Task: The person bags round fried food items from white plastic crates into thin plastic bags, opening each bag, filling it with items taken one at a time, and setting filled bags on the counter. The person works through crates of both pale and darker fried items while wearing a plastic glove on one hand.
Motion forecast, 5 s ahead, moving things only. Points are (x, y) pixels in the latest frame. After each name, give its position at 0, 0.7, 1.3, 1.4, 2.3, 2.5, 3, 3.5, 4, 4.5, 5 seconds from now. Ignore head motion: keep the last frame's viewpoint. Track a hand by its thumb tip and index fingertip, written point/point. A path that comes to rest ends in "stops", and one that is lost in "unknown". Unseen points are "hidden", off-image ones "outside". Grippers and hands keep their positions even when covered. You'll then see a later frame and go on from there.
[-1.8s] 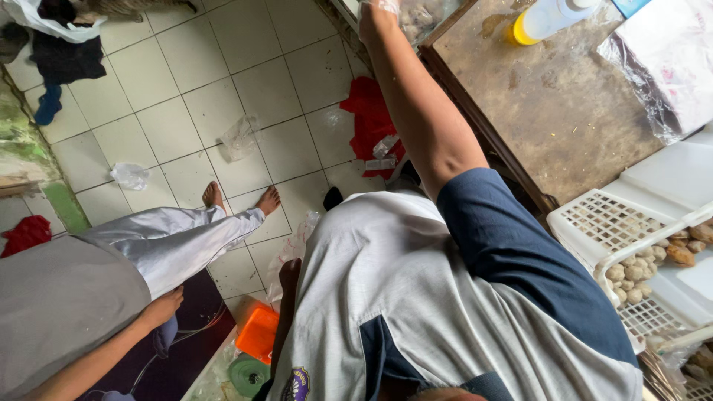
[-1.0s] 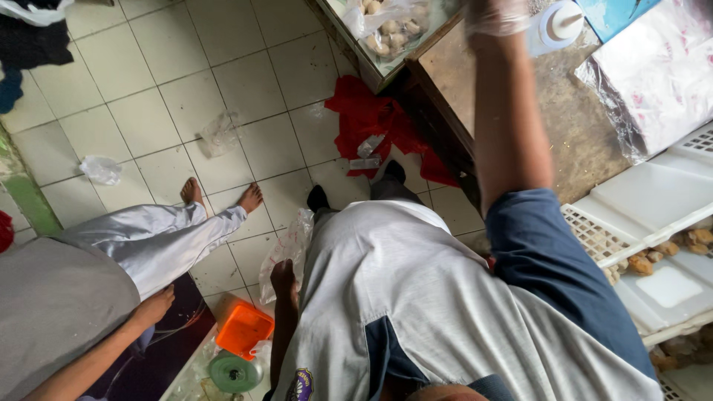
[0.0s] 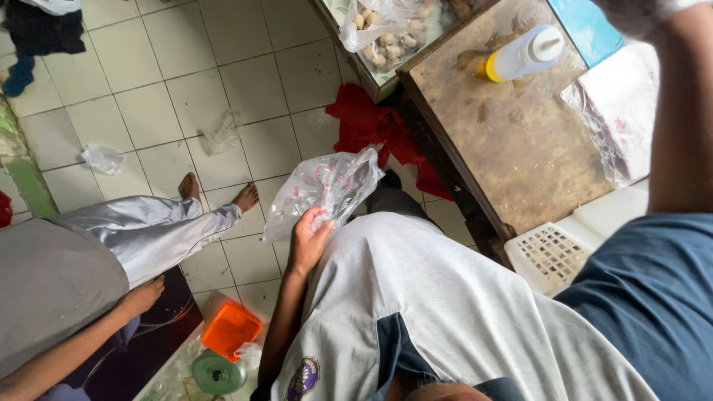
thin clear plastic bag with red print: (323, 192) (350, 240) (480, 354) (522, 363) (613, 297) (611, 298) (624, 280) (631, 276) (624, 273) (627, 270) (622, 278)
left hand: (331, 221)/(325, 210) (356, 252)/(358, 242) (491, 370)/(500, 361) (520, 391)/(531, 377) (601, 323)/(620, 313) (589, 325)/(602, 320) (607, 329)/(624, 325) (615, 341)/(630, 328) (606, 339)/(628, 328) (611, 334)/(627, 319) (613, 337)/(625, 321)
right hand: (629, 3)/outside (538, 358)/(557, 364) (550, 382)/(563, 393) (570, 391)/outside (616, 359)/(679, 376) (610, 346)/(672, 352) (696, 344)/outside (630, 358)/(643, 355) (634, 366)/(658, 363) (648, 367)/(678, 376) (653, 374)/(684, 382)

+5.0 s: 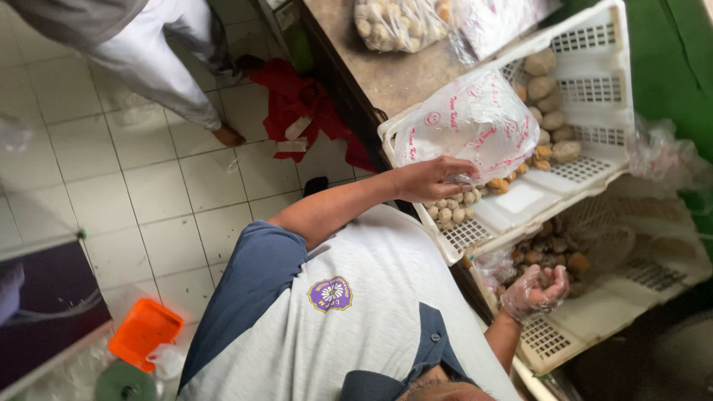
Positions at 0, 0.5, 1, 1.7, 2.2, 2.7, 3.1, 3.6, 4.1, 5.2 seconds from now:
thin clear plastic bag with red print: (468, 131) (451, 153) (462, 166) (480, 177) (454, 175) (491, 191) (468, 178) (459, 175) (454, 161) (460, 147)
left hand: (468, 191)/(479, 179) (430, 210)/(441, 201) (471, 223)/(476, 223) (501, 243)/(504, 239) (463, 255)/(483, 239) (482, 201)/(492, 203) (470, 179)/(482, 156) (426, 187)/(428, 180) (416, 150)/(434, 139) (446, 180)/(463, 157)
right hand: (532, 266)/(555, 264) (501, 264)/(517, 268) (500, 260)/(516, 264) (493, 256)/(505, 257) (485, 247)/(495, 247) (463, 197)/(487, 186) (439, 211)/(459, 183) (506, 248)/(517, 238) (494, 222)/(504, 217) (443, 199)/(443, 184)

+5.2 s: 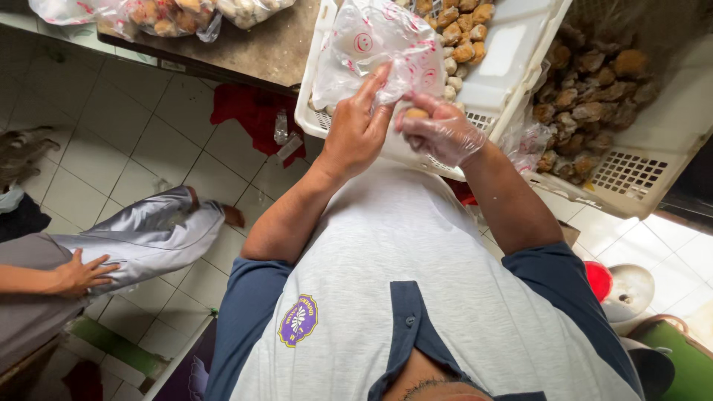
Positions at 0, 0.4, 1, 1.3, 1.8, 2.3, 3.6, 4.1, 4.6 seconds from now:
thin clear plastic bag with red print: (377, 58) (386, 95) (391, 92) (394, 88) (395, 86) (394, 87) (391, 84) (393, 84) (386, 83)
left hand: (390, 103)/(389, 65) (368, 101)/(384, 85) (380, 113)/(391, 94) (376, 110)/(385, 90) (369, 110)/(376, 86) (369, 106)/(378, 86) (370, 96)/(381, 74) (372, 94)/(382, 70) (373, 93)/(386, 70)
right hand: (411, 116)/(405, 97) (408, 126)/(419, 90) (490, 61)/(492, 67) (467, 68)/(465, 59) (413, 110)/(401, 89) (424, 20)/outside outside outside outside

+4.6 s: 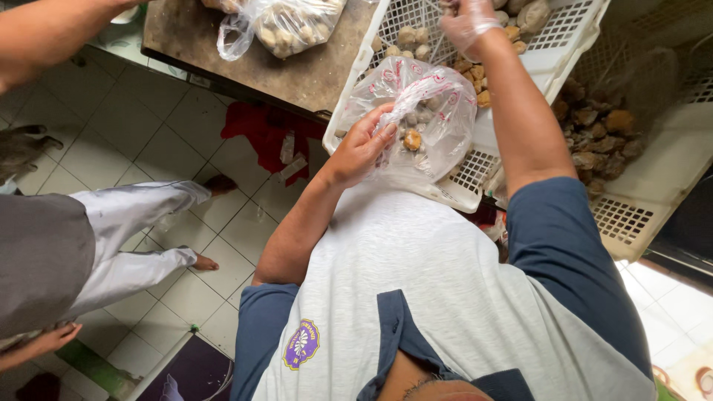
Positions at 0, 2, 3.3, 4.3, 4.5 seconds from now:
left hand: (394, 128)/(407, 108) (389, 141)/(400, 118) (361, 146)/(369, 126) (385, 148)/(397, 134) (382, 147)/(394, 134)
right hand: (443, 16)/(446, 15) (473, 79)/(474, 62) (474, 77)/(480, 73) (457, 62)/(464, 48) (458, 76)/(465, 56)

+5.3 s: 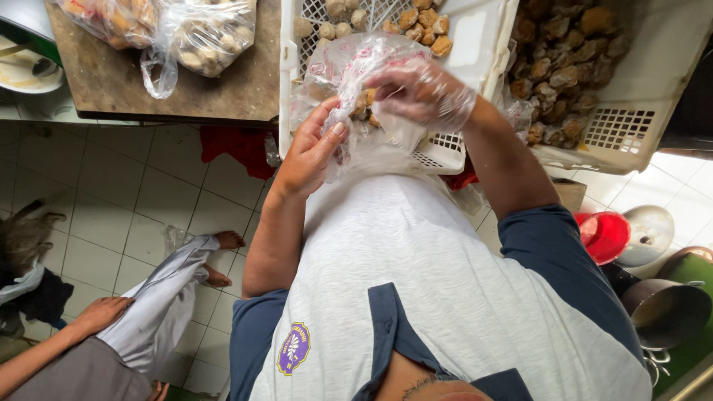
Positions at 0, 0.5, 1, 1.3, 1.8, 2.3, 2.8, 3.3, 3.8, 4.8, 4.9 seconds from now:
golden fried food piece: hidden hidden (443, 1) (378, 112) hidden hidden hidden hidden hidden hidden hidden
left hand: (342, 128)/(347, 99) (344, 131)/(350, 113) (343, 132)/(349, 110) (341, 133)/(344, 106) (349, 136)/(356, 122) (349, 128)/(354, 100) (346, 125)/(348, 96) (347, 131)/(341, 91) (333, 118)/(335, 95) (332, 119)/(337, 97) (334, 111)/(340, 92)
right hand: (391, 97)/(380, 81) (408, 31)/(416, 18) (426, 18)/(429, 8) (399, 111)/(376, 88) (426, 37)/(425, 29) (399, 113)/(393, 103) (438, 35)/(441, 22) (439, 84)/(429, 75) (434, 55)/(433, 49) (423, 41)/(422, 34) (421, 40)/(416, 27)

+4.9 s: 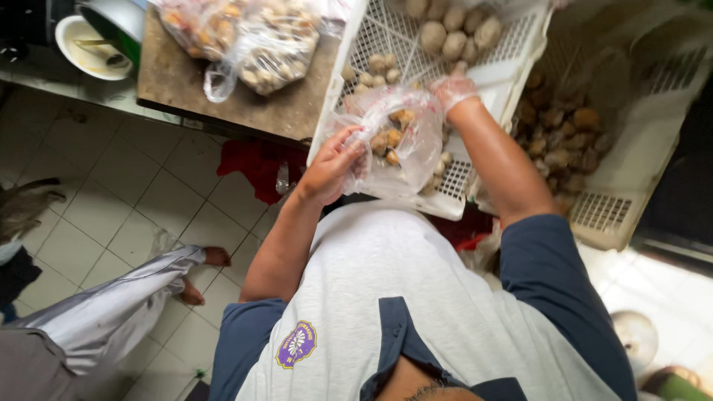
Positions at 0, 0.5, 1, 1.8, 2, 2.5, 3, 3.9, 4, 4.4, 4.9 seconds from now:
left hand: (359, 144)/(367, 131) (369, 142)/(377, 126) (369, 134)/(373, 114) (361, 145)/(366, 126) (360, 145)/(366, 125) (361, 144)/(367, 118) (362, 141)/(367, 119) (360, 139)/(366, 116) (360, 139)/(365, 116) (366, 137)/(373, 112) (366, 150)/(374, 136)
right hand: (440, 110)/(438, 99) (437, 105)/(431, 79) (459, 77)/(451, 67) (449, 112)/(454, 104) (437, 85)/(440, 80) (416, 113)/(413, 109) (457, 117)/(461, 105) (450, 96)/(450, 83) (449, 85)/(449, 72) (437, 80)/(441, 76) (416, 128)/(418, 115)

